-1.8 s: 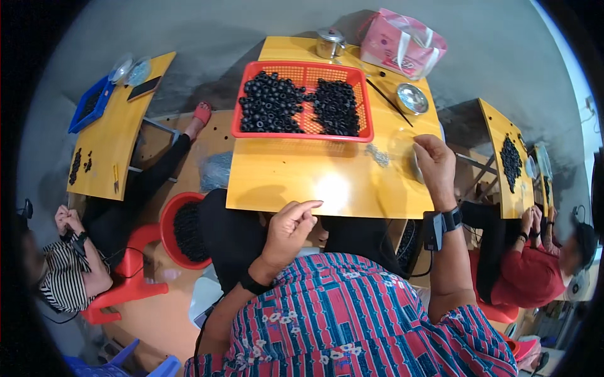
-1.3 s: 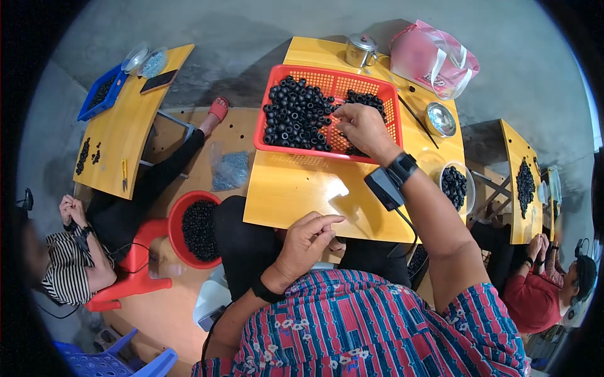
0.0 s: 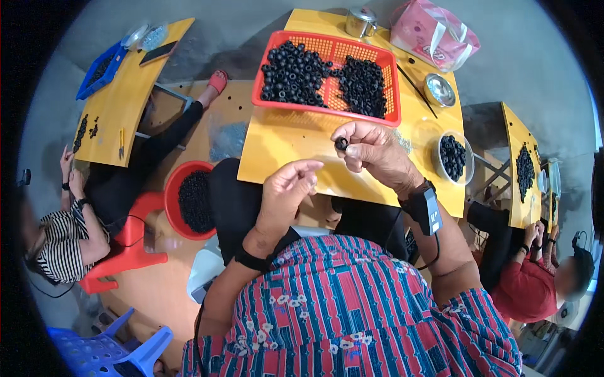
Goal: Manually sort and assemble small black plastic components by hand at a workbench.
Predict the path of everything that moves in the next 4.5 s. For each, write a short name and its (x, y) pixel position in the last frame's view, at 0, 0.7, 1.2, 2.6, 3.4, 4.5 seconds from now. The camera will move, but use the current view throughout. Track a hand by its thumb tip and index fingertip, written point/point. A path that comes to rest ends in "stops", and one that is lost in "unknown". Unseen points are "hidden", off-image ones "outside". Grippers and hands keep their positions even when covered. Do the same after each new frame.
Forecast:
round black plastic cap: (341, 143) (322, 183) stops
left hand: (313, 177)/(319, 165) (317, 186)/(324, 180) stops
right hand: (346, 151)/(334, 140) (338, 172)/(332, 160) (367, 142)/(369, 125) (368, 146)/(368, 142) stops

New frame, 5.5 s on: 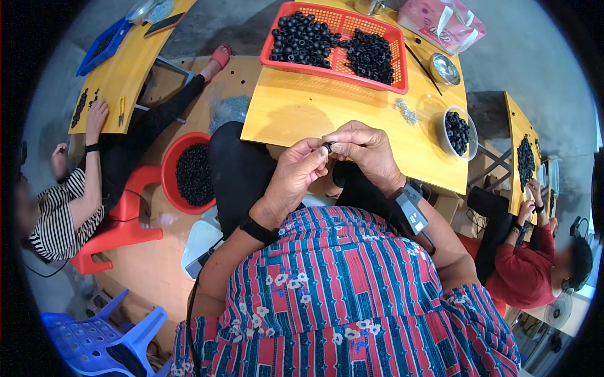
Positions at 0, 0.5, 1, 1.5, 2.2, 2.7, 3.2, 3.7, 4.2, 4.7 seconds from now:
round black plastic cap: (327, 147) (326, 142) (324, 140) (322, 137) (321, 135) (326, 146) (333, 159) stops
small black plastic ring insert: hidden hidden hidden hidden hidden (364, 103) (349, 148) (343, 153) stops
left hand: (321, 150)/(328, 142) (315, 142)/(323, 145) (317, 141)/(325, 138) (317, 139)/(323, 136) (317, 137)/(322, 135) (320, 150)/(326, 145) (325, 162)/(333, 153) (327, 164)/(335, 158) stops
right hand: (333, 149)/(326, 139) (328, 150)/(323, 135) (334, 147)/(319, 130) (359, 68)/(355, 65) (356, 68)/(356, 63) (365, 106)/(367, 101) (354, 152)/(349, 141) (348, 152)/(338, 146) stops

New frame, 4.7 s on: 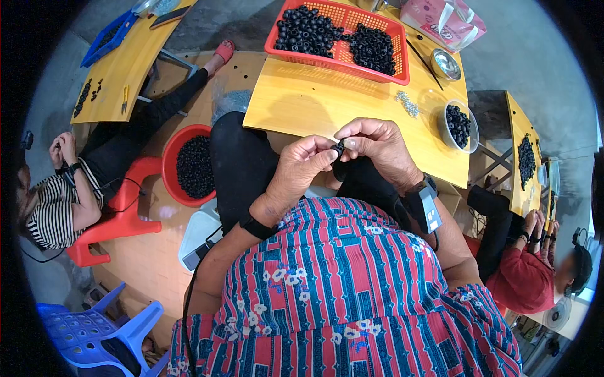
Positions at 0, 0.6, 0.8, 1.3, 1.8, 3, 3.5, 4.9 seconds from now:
left hand: (334, 152)/(337, 148) (333, 152)/(336, 147) (332, 152)/(335, 147) (334, 152)/(336, 146) (333, 152)/(332, 150) (329, 148)/(329, 145) stops

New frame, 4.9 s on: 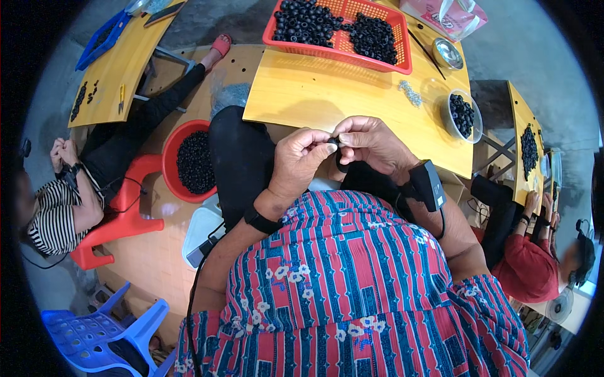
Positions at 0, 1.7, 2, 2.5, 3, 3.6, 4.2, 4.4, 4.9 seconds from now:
round black plastic cap: (333, 141) (337, 145) (334, 148) (331, 147) (376, 101) hidden hidden hidden hidden
left hand: (331, 146)/(330, 141) (335, 151)/(338, 133) (345, 154)/(347, 134) (340, 150)/(343, 136) (330, 153)/(327, 122) (332, 153)/(337, 133) (330, 140)/(338, 122) stops
right hand: (342, 133)/(335, 136) (345, 139)/(332, 147) (338, 152)/(328, 153) (334, 152)/(325, 153) (377, 109)/(373, 102) (464, 125)/(471, 120) (370, 46)/(361, 36) (358, 43)/(351, 33) (352, 52)/(344, 44)

